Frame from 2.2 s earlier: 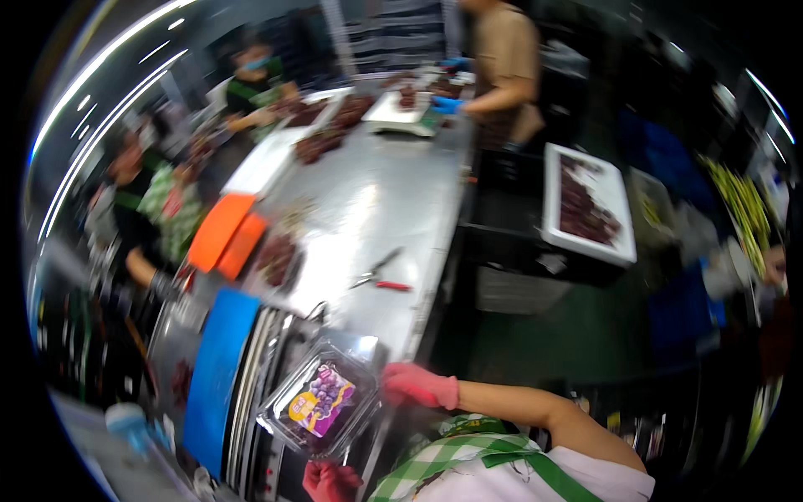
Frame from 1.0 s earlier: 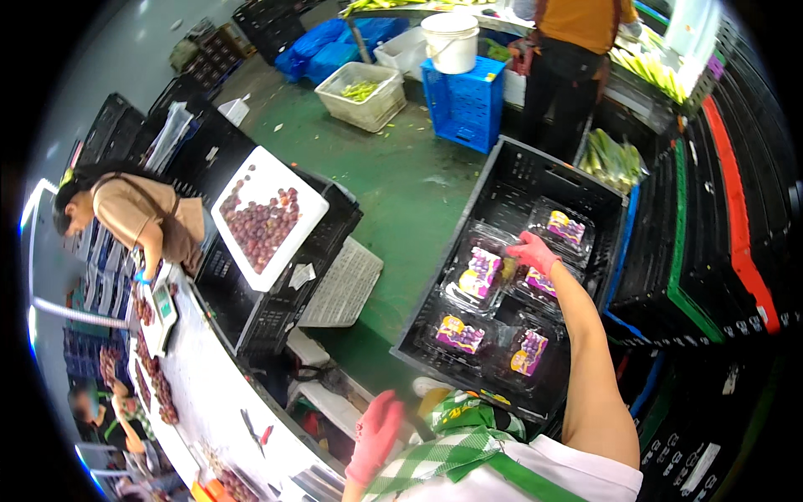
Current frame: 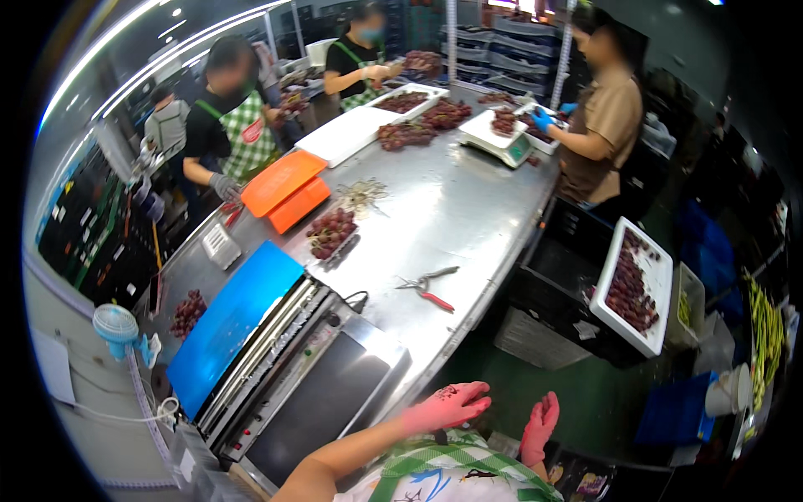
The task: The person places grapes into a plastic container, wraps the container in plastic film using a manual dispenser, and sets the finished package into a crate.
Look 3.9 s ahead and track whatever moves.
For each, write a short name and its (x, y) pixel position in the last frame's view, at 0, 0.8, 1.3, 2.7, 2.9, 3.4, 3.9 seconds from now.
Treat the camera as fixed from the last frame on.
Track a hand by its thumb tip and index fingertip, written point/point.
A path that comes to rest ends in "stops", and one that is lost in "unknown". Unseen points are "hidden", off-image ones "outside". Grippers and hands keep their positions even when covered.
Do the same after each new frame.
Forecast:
clear tray of red grapes: (331, 235) (335, 230) (334, 251) (238, 325) stops
sheet of clear plastic film: hidden hidden hidden hidden hidden (276, 357) (249, 366)
left hand: (487, 404)/(484, 390) (319, 233)/(306, 242) (306, 249)/(317, 265) (201, 333)/(219, 340) (203, 371)/(203, 375) (244, 394)/(243, 408) (192, 435)/(203, 439)
right hand: (537, 407)/(551, 394) (379, 229)/(382, 224) (340, 223)/(347, 228) (248, 286)/(267, 291) (269, 283)/(284, 278) (314, 302)/(324, 298) (336, 269)/(342, 284)

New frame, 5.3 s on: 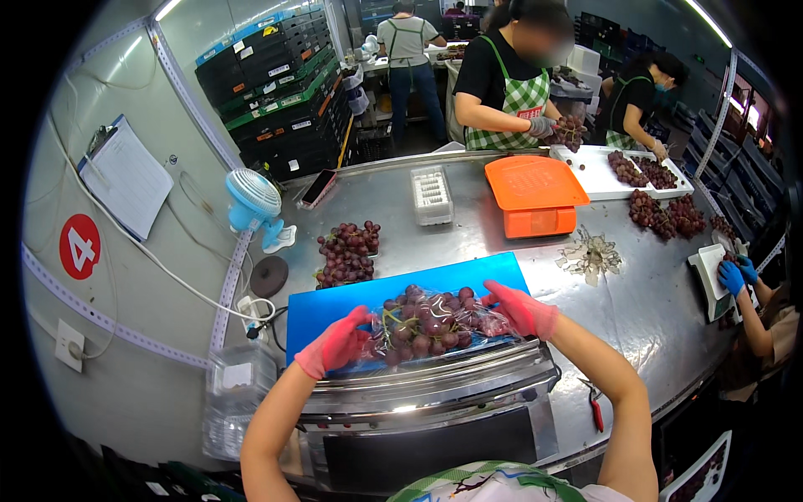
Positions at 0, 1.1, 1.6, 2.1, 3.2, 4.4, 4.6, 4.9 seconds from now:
clear tray of red grapes: (427, 325) (446, 461) (456, 481) outside hidden (461, 482) (465, 459) (455, 448)
clear clamshell box with purple label: hidden hidden hidden hidden (224, 389) (450, 416) stops
sheet of clear plastic film: (427, 329) (446, 445) (457, 462) outside hidden (461, 457) (464, 438) (454, 431)
left hand: (364, 313)/(385, 321) (366, 448)/(395, 429) (363, 450)/(414, 429) outside (300, 489)/(294, 468) (373, 437)/(399, 438) (393, 429)/(401, 433) (396, 428)/(399, 431)
right hand: (487, 286)/(473, 308) (501, 409)/(480, 425) (524, 429)/(475, 422) (310, 470)/(314, 492) (284, 429)/(276, 425) (554, 445)/(516, 440) (539, 427)/(521, 413) (517, 427)/(505, 416)

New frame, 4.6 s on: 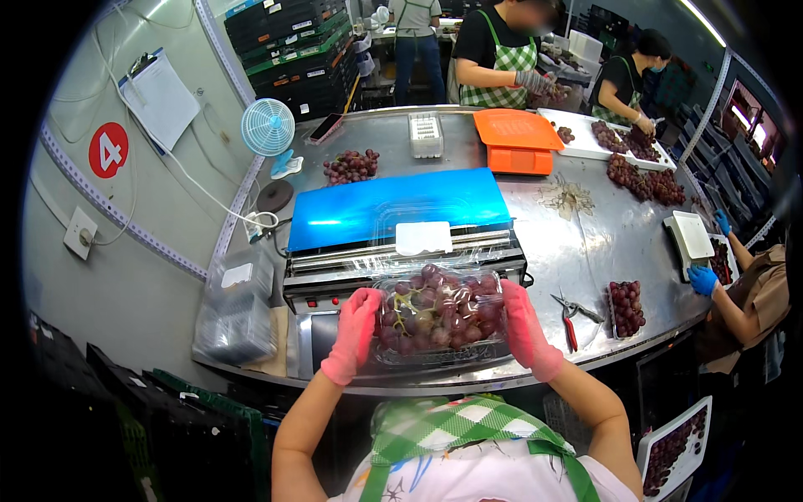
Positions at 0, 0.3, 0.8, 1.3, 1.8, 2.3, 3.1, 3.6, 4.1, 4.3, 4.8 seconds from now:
clear tray of red grapes: (439, 314) (431, 313) (428, 320) (427, 325) (427, 325) (426, 327) (618, 366) (667, 380) (636, 390) hidden hidden
clear clamshell box with purple label: (430, 284) (430, 284) (430, 284) (430, 284) (427, 321) (422, 324) (613, 362) (666, 380) (635, 390) (629, 398) (612, 398)
sheet of clear plastic film: (439, 305) (431, 306) (429, 315) (429, 318) hidden hidden hidden hidden hidden hidden hidden
left hand: (375, 291)/(382, 299) (377, 302)/(381, 306) (381, 307)/(374, 312) (366, 346)/(365, 355) (366, 358)/(382, 372) (376, 366)/(380, 375) (594, 380)/(583, 375) (629, 380)/(627, 378) (632, 365)/(630, 364) (629, 367)/(625, 365) (611, 373)/(607, 370)
right hand: (507, 288)/(490, 286) (487, 293)/(477, 292) (459, 288)/(487, 314) (480, 234)/(484, 225) (483, 319)/(485, 290) (486, 351)/(482, 353) (624, 413)/(616, 400) (654, 403)/(652, 397) (637, 408)/(626, 407) (631, 408)/(620, 418) (614, 409)/(613, 414)

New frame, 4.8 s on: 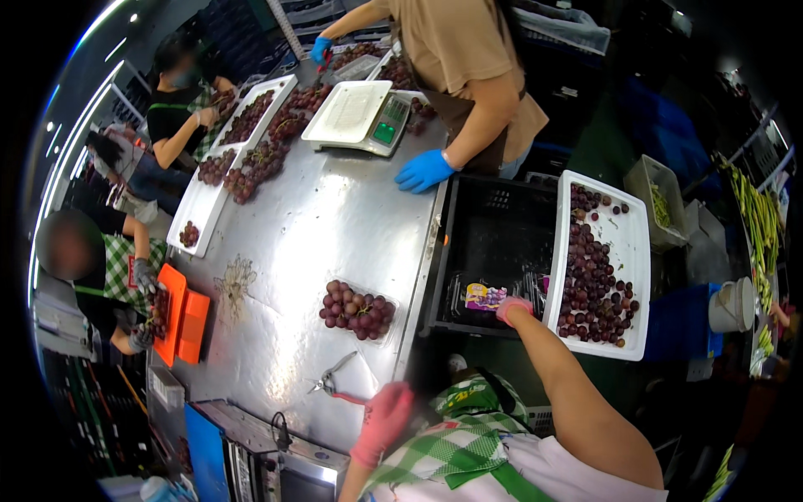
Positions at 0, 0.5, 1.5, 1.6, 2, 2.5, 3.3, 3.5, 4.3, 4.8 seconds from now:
clear tray of red grapes: (356, 310) (356, 310) (342, 336) (325, 348) (223, 453) (203, 492) (206, 480) stops
sheet of clear plastic film: hidden hidden hidden hidden hidden hidden hidden (251, 489) (245, 489) outside
left hand: (408, 396)/(407, 388) (361, 374)/(355, 364) (299, 319)/(315, 326) (279, 337)/(303, 342) (190, 461)/(211, 451) outside/(198, 491) (213, 496)/(219, 493) outside outside unknown
right hand: (498, 309)/(505, 306) (478, 270)/(489, 267) (360, 322)/(377, 313) (341, 328)/(360, 311) (217, 419)/(233, 408) (184, 465)/(196, 456) (205, 435)/(215, 422) (228, 432)/(241, 423) (240, 432)/(248, 430) (194, 471)/(189, 467)

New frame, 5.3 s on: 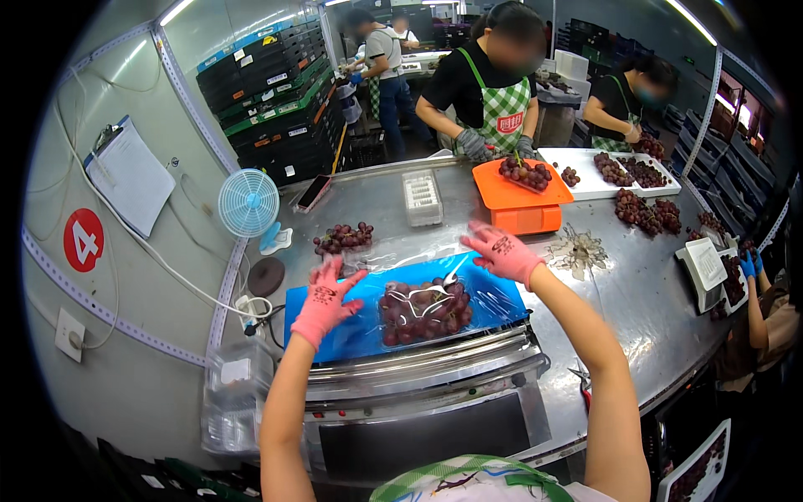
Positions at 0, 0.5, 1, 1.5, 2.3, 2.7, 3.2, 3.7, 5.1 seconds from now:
clear tray of red grapes: (424, 310) (423, 312) (422, 313) (442, 415) (448, 456) (442, 457) (390, 472) outside (379, 447)
clear clamshell box with purple label: hidden hidden hidden hidden hidden hidden hidden (230, 443) (422, 390)
sheet of clear plastic film: (420, 295) (423, 313) (421, 315) (439, 402) (448, 445) (441, 446) (395, 462) outside (384, 436)
left hand: (357, 305)/(363, 276) (378, 322)/(382, 320) (373, 302)/(389, 307) (381, 414)/(384, 401) (397, 440)/(425, 437) (398, 453)/(431, 437) (353, 472)/(358, 449) outside (360, 448)/(357, 421)
right hand: (477, 261)/(466, 244) (476, 298)/(480, 290) (466, 292)/(473, 303) (499, 379)/(492, 388) (518, 407)/(472, 405) (464, 445)/(458, 414) (445, 402)/(398, 423) (264, 445)/(250, 435) (485, 466)/(475, 455)

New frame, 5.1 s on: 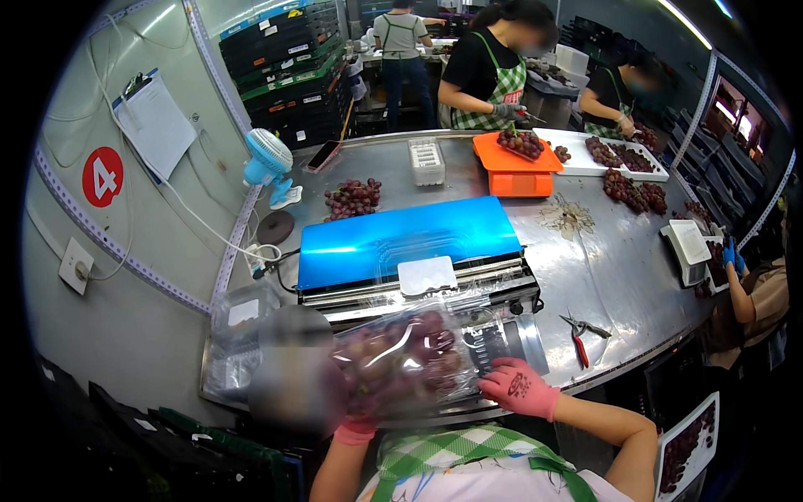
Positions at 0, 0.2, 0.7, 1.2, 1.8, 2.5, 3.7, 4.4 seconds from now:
clear tray of red grapes: (391, 364) (434, 358) (456, 351) (448, 356) (447, 362) (446, 356) (461, 360) outside
clear clamshell box with purple label: (433, 307) (438, 303) (438, 303) (438, 303) (438, 303) (441, 307) (482, 361) outside
sheet of clear plastic film: (395, 355) (434, 351) (456, 344) (447, 348) (447, 355) (446, 349) hidden hidden
left hand: (372, 365)/(369, 342) (377, 346)/(419, 333) (388, 341)/(397, 343) (392, 355)/(394, 357) (398, 354)/(395, 358) (397, 390)/(402, 405) (421, 409)/(419, 413) outside
right hand: (490, 394)/(481, 381) (530, 341)/(500, 325) (537, 318)/(505, 313) (498, 330)/(495, 322) (475, 336)/(493, 347) (486, 248)/(478, 250) (519, 399)/(516, 394) outside

